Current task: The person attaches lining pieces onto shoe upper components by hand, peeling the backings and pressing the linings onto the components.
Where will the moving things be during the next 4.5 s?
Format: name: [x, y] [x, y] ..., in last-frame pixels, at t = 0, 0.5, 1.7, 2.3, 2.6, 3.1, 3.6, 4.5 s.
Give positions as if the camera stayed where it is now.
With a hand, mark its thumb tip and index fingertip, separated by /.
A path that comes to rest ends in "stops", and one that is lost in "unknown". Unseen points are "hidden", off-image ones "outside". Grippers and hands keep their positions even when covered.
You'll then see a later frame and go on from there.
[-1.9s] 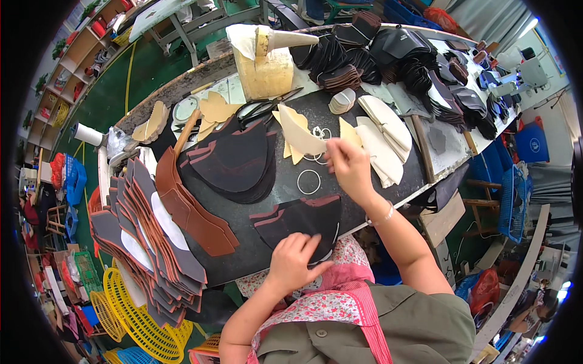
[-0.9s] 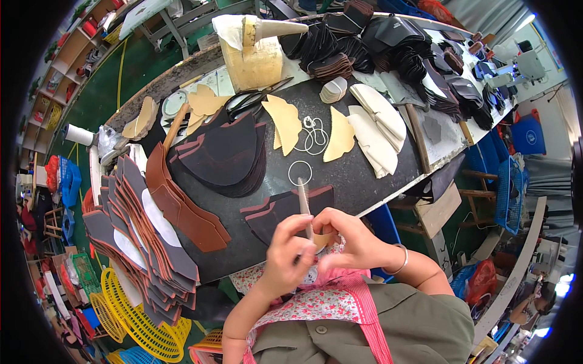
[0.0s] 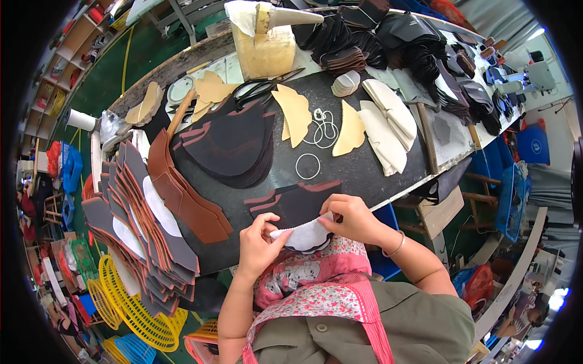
white scalloped lining piece: [293, 111] [293, 111] [314, 218] [316, 255] [305, 229] [311, 225] [303, 226] hidden
white scalloped lining piece: hidden hidden [293, 109] [293, 109] [293, 109] [293, 109] [293, 109] [323, 238]
black shoe upper piece: hidden hidden [228, 140] [228, 140] [228, 140] [228, 140] [234, 165] [296, 205]
left hand: [290, 232]/[279, 219] [291, 230]/[276, 218] [314, 254]/[309, 250] [305, 262]/[307, 253] [291, 229]/[281, 218] [294, 228]/[279, 216] [253, 184]/[255, 170] [310, 253]/[310, 250]
right hand: [323, 221]/[330, 217] [296, 154]/[306, 139] [326, 245]/[333, 247] [340, 247]/[344, 229] [320, 215]/[326, 211] [298, 162]/[311, 141] [295, 141]/[302, 140] [337, 246]/[340, 247]

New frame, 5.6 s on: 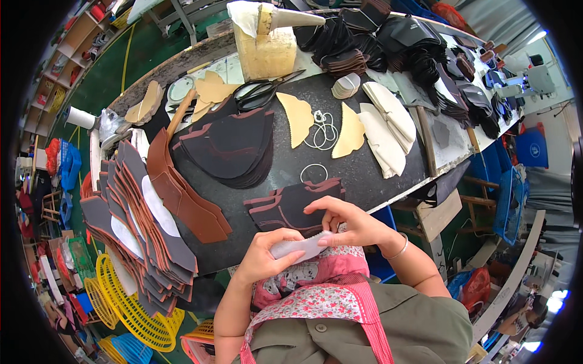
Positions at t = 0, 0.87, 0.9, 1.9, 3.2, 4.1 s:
white scalloped lining piece: [302, 248] [306, 248] [308, 243] [311, 232] hidden hidden
white scalloped lining piece: [297, 118] [297, 118] [297, 118] [297, 118] [329, 228] [317, 262]
left hand: [301, 254]/[301, 240] [296, 247]/[295, 239] [297, 245]/[296, 238] [286, 231]/[268, 228] [321, 255]/[315, 243] [315, 247]/[313, 233]
right hand: [320, 236]/[315, 213] [324, 236]/[326, 233] [322, 232]/[327, 232] [297, 160]/[308, 137] [320, 251]/[327, 250] [327, 238]/[332, 229]

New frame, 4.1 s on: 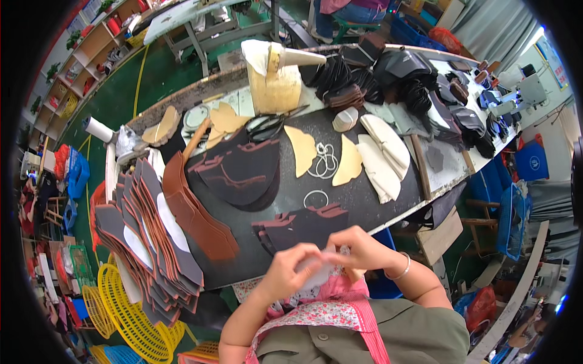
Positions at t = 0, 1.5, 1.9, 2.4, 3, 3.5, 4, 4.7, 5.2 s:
white scalloped lining piece: [315, 272] [298, 273] [298, 273] hidden hidden hidden hidden hidden hidden
white scalloped lining piece: [302, 148] [296, 147] [313, 125] [308, 237] [314, 270] [310, 260] [306, 255] [310, 253] hidden
white scalloped lining piece: hidden hidden [298, 153] [298, 153] [298, 153] [298, 153] [298, 153] [303, 151] [299, 171]
black shoe upper piece: [240, 172] [237, 172] [298, 228] [302, 228] [302, 228] [302, 228] [302, 228] [302, 228] hidden
black shoe upper piece: hidden hidden [241, 174] [241, 174] [241, 174] [241, 174] [241, 174] [240, 173] [304, 232]
left hand: [316, 265]/[314, 253] [262, 193]/[250, 183] [312, 251]/[309, 245] [327, 267]/[318, 257] [287, 256]/[299, 266] [309, 255]/[304, 242] [293, 251]/[282, 242] [263, 201]/[254, 188] [324, 256]/[314, 241]
right hand: [327, 258]/[331, 250] [300, 177]/[308, 173] [343, 149]/[338, 156] [323, 263]/[331, 264] [347, 244]/[349, 244] [324, 250]/[337, 246] [323, 245]/[329, 238] [313, 176]/[316, 175] [331, 185]/[325, 189]

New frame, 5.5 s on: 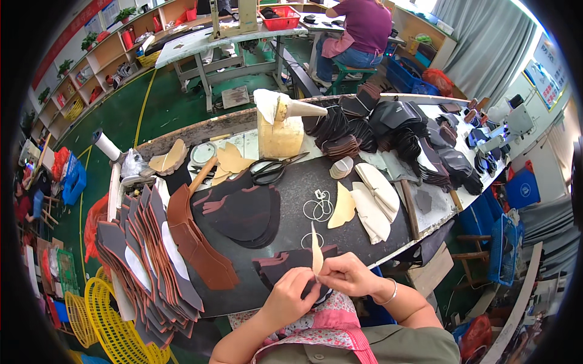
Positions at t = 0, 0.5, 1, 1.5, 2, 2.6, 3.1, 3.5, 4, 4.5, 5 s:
white scalloped lining piece: [316, 254] [319, 262] [298, 274] [334, 220] [306, 284] [305, 291] [305, 288] hidden hidden hidden hidden
white scalloped lining piece: hidden hidden hidden [307, 232] [295, 232] [286, 253] [315, 238] [338, 250] [286, 266] [321, 265] [309, 295]
black shoe upper piece: [242, 213] [242, 213] [242, 213] [242, 213] [242, 213] [242, 213] [241, 213] [296, 270] [303, 264] stops
left hand: [318, 285]/[314, 275] [313, 291]/[312, 286] [267, 265]/[273, 264] [299, 231]/[290, 213] [289, 281]/[291, 283] [294, 289]/[282, 289] [258, 239]/[256, 224] [309, 296]/[310, 283] [285, 265]/[280, 263] [314, 298]/[311, 287] [279, 285]/[287, 295]
right hand: [322, 279]/[324, 278] [319, 294]/[325, 291] [359, 260]/[364, 258] [335, 224]/[334, 215] [314, 275]/[321, 272] [310, 272]/[312, 249] [328, 229]/[324, 222] [339, 240]/[333, 231] [320, 273]/[316, 279] [316, 294]/[318, 294] [337, 272]/[340, 274]

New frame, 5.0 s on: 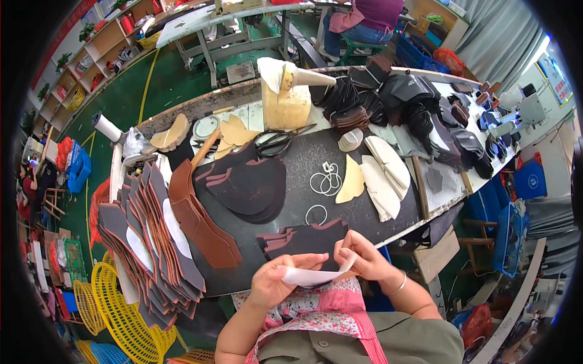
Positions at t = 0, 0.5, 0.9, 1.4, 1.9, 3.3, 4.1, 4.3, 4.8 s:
white scalloped lining piece: hidden [352, 180] [352, 180] [352, 180] [347, 184] [341, 221] [336, 245] [343, 239] [353, 232]
black shoe upper piece: [248, 187] [248, 187] [248, 187] [248, 187] [270, 205] [288, 243] stops
left hand: [283, 264]/[292, 276] [312, 273]/[304, 263] [301, 269]/[291, 264] [293, 252]/[278, 245] [281, 238]/[286, 223] [319, 255]/[325, 236] [322, 246]/[321, 242] [340, 243]/[338, 234] [318, 234]/[314, 236]
right hand: [344, 251]/[347, 254] [330, 261]/[337, 258] [326, 262]/[337, 260] [342, 205]/[348, 197] [338, 203]/[345, 204] [326, 248]/[333, 249] [349, 254]/[359, 240] [348, 242]/[349, 232] [381, 224]/[359, 217]

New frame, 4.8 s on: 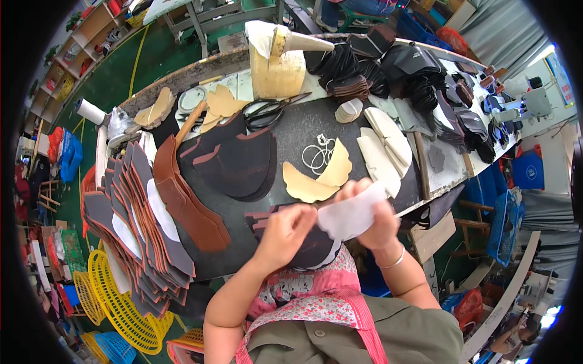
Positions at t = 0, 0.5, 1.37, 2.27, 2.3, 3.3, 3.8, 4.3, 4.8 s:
white scalloped lining piece: [351, 214] [301, 252] [306, 250] hidden hidden hidden hidden hidden hidden
white scalloped lining piece: [306, 187] [306, 187] [341, 158] [288, 213] [293, 213] [303, 254] [325, 231] [349, 205] [302, 248]
black shoe upper piece: [236, 164] [236, 164] [266, 186] [302, 217] stops
left hand: [312, 212]/[307, 213] [290, 251]/[283, 252] [272, 217]/[277, 203] [307, 247]/[302, 242] [309, 250]/[303, 242] [263, 239]/[271, 243] [332, 237]/[330, 229] [298, 203]/[291, 201] [289, 245]/[277, 255]
right hand: [382, 204]/[357, 194] [313, 245]/[322, 237] [365, 168]/[360, 154] [304, 239]/[314, 244] [304, 243]/[315, 246] [355, 241]/[374, 236] [330, 232]/[337, 223] [378, 194]/[363, 187] [318, 237]/[329, 232]

